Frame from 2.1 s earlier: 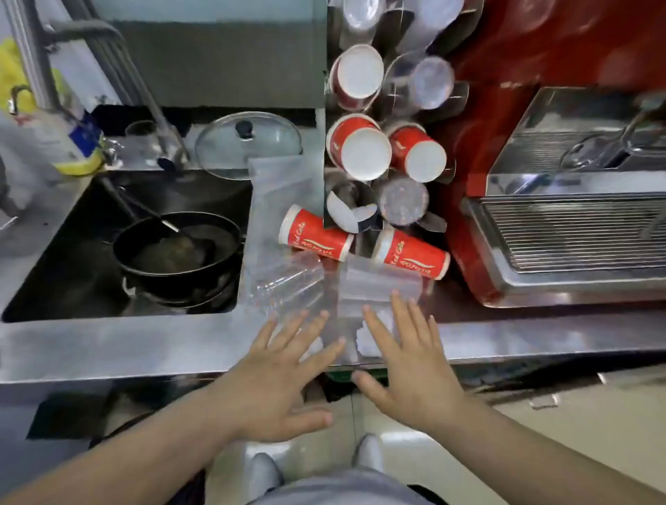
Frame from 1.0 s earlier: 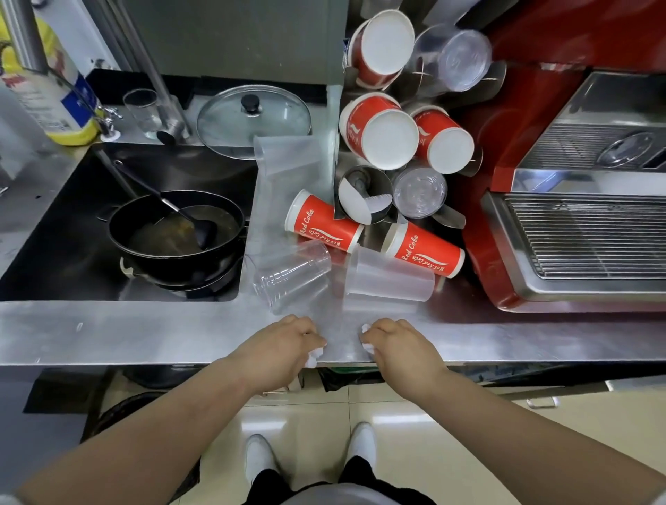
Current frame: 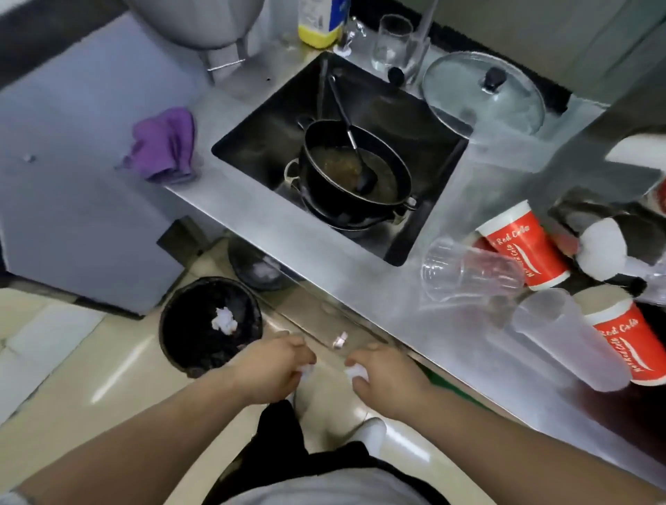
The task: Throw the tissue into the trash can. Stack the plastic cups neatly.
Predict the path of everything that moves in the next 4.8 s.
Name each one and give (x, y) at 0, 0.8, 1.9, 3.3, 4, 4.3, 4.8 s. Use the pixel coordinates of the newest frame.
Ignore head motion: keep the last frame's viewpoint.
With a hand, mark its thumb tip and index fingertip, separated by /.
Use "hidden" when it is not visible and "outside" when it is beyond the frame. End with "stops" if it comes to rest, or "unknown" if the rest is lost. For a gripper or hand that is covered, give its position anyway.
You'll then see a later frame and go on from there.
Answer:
crumpled white tissue: (304, 370) (218, 350) (201, 330) hidden hidden hidden hidden
crumpled white tissue: (356, 373) (237, 334) (212, 328) hidden hidden hidden hidden
left hand: (296, 372)/(310, 366) (215, 355)/(222, 347) (198, 341)/(201, 338) (344, 352)/(356, 332) (515, 307)/(512, 295) (510, 268)/(501, 251) (485, 274)/(470, 263)
right hand: (354, 373)/(343, 358) (236, 334)/(232, 327) (219, 329)/(221, 332) (380, 351)/(376, 336) (514, 343)/(503, 329) (495, 308)/(489, 305) (462, 296)/(474, 297)

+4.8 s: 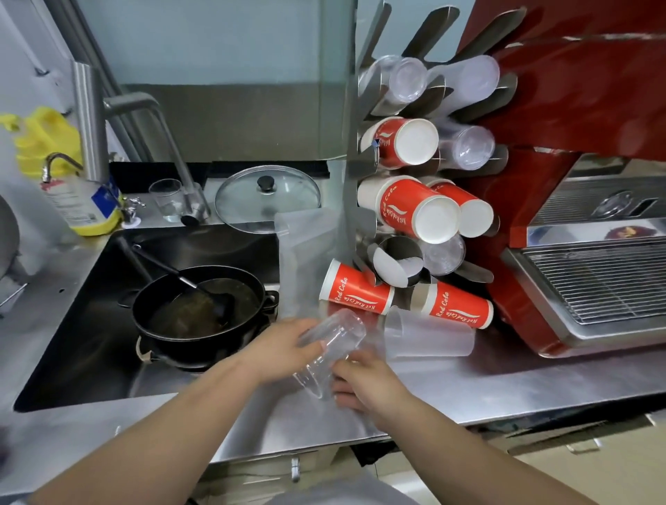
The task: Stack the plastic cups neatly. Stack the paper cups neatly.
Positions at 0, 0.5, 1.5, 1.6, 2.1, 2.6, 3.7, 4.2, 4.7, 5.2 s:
clear ribbed plastic cup: (329, 351) (289, 375) (224, 414) (222, 415) (233, 411) stops
tall frosted plastic cup: (429, 334) (429, 334) (429, 334) (429, 334) (429, 334) (429, 334) (464, 363) (482, 355) (491, 357) (488, 356)
left hand: (330, 344)/(322, 336) (278, 401)/(276, 342) (213, 455)/(198, 371) (203, 458)/(191, 373) (195, 357)/(213, 329) (409, 340)/(407, 321) (453, 381)/(453, 326) (472, 380)/(455, 325) (489, 381)/(470, 334) (477, 380)/(464, 339)
right hand: (332, 369)/(340, 363) (293, 402)/(304, 357) (248, 436)/(238, 394) (255, 433)/(244, 395) (313, 395)/(301, 368) (442, 342)/(432, 332) (481, 386)/(461, 333) (490, 364)/(482, 306) (493, 377)/(473, 323) (492, 371)/(471, 320)

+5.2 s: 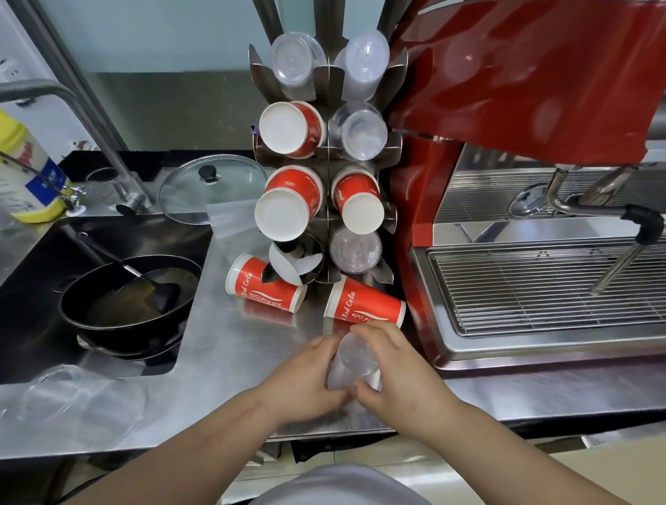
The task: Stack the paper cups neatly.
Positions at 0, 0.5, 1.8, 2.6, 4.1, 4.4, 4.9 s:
tall frosted plastic cup: (232, 219) (232, 219) (232, 219) (232, 219) (232, 219) (232, 214) (255, 222)
red paper cup: (265, 284) (265, 284) (270, 304) (236, 342) (244, 352) stops
left hand: (352, 388)/(356, 343) (282, 359)/(295, 343) (245, 317)/(268, 282) (219, 362)/(247, 320) (178, 258)/(201, 246) (183, 198)/(196, 190) (218, 205)/(217, 209)
right hand: (357, 380)/(348, 323) (329, 341)/(332, 315) (283, 313)/(277, 316) (228, 330)/(248, 301) (184, 269)/(197, 263) (199, 220)/(212, 226) (229, 221)/(232, 231)

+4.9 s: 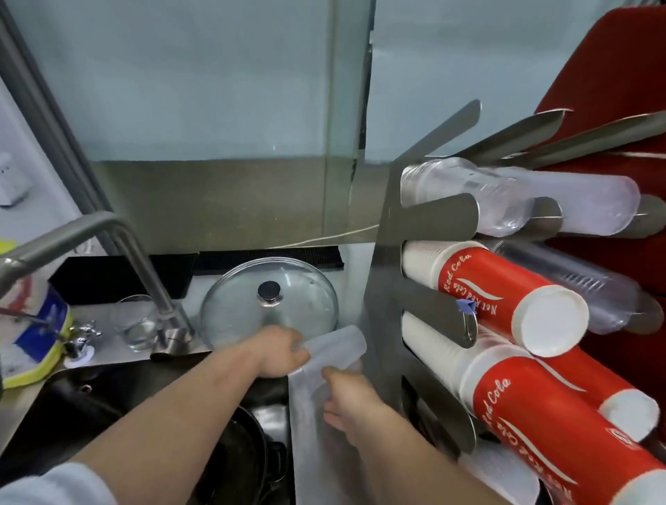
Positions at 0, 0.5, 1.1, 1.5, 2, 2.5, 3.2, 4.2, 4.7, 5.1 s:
tall frosted plastic cup: (331, 351) (326, 346) (319, 388) (318, 386) (315, 391) stops
left hand: (306, 349)/(296, 348) (313, 379)/(315, 350) (314, 435)/(314, 370) (308, 429)/(307, 388) (307, 458)/(283, 454) outside outside outside outside outside
right hand: (322, 371)/(323, 381) (323, 377)/(331, 354) (326, 426)/(333, 392) (334, 420)/(338, 403) (330, 451)/(339, 454) outside outside outside outside outside

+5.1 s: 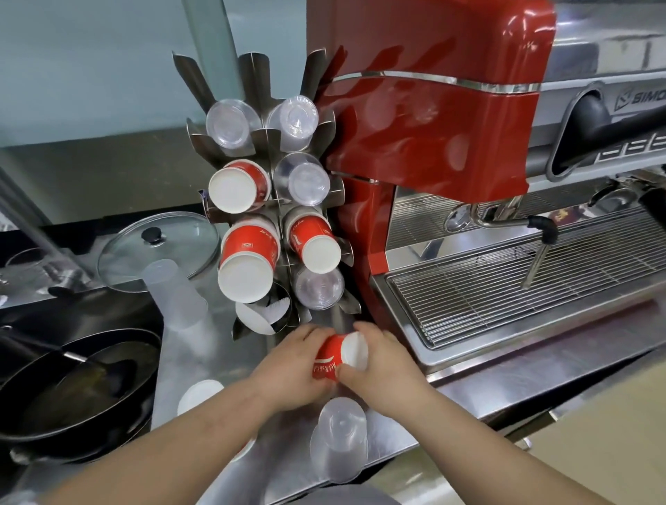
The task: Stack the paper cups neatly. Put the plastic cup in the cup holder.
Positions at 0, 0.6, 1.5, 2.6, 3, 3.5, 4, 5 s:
red paper cup: (338, 355) (321, 372) (292, 361) (201, 402) (206, 417) stops
left hand: (339, 379)/(339, 327) (333, 394)/(328, 349) (300, 383)/(280, 323) (206, 427)/(179, 368) (210, 436)/(184, 389) (208, 441)/(188, 392) (187, 434)/(174, 383) (337, 468)/(329, 387)
right hand: (339, 368)/(351, 318) (323, 386)/(315, 341) (290, 371)/(272, 307) (199, 409)/(170, 355) (202, 421)/(176, 376) (202, 426)/(177, 382) (204, 412)/(181, 372) (366, 464)/(338, 406)

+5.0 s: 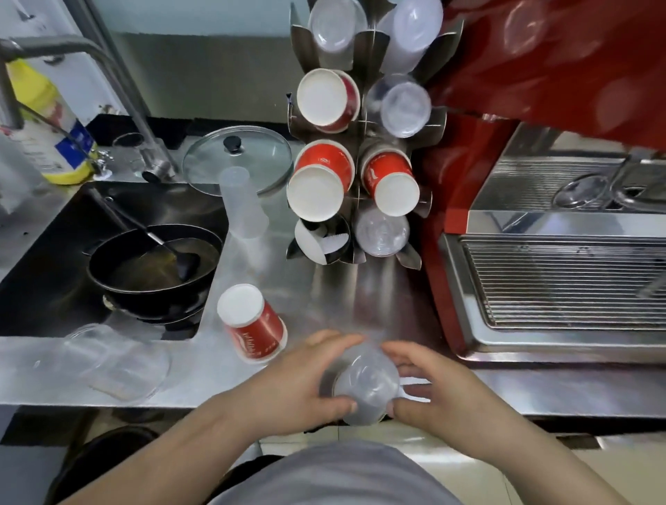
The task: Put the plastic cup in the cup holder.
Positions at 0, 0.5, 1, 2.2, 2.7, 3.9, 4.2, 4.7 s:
tall frosted plastic cup: (361, 383) (372, 378) (325, 303) (201, 136) (220, 163) (242, 195) (241, 203) (245, 209)
left hand: (357, 403)/(368, 330) (363, 400)/(373, 345) (310, 326)/(318, 253) (177, 148)/(190, 97) (207, 167)/(197, 109) (233, 205)/(229, 162) (233, 207)/(230, 167) (233, 230)/(240, 191)
right hand: (387, 410)/(372, 349) (383, 396)/(373, 343) (335, 313)/(316, 242) (190, 146)/(182, 98) (206, 162)/(217, 126) (230, 202)/(241, 173) (231, 205)/(240, 175) (226, 203)/(243, 168)

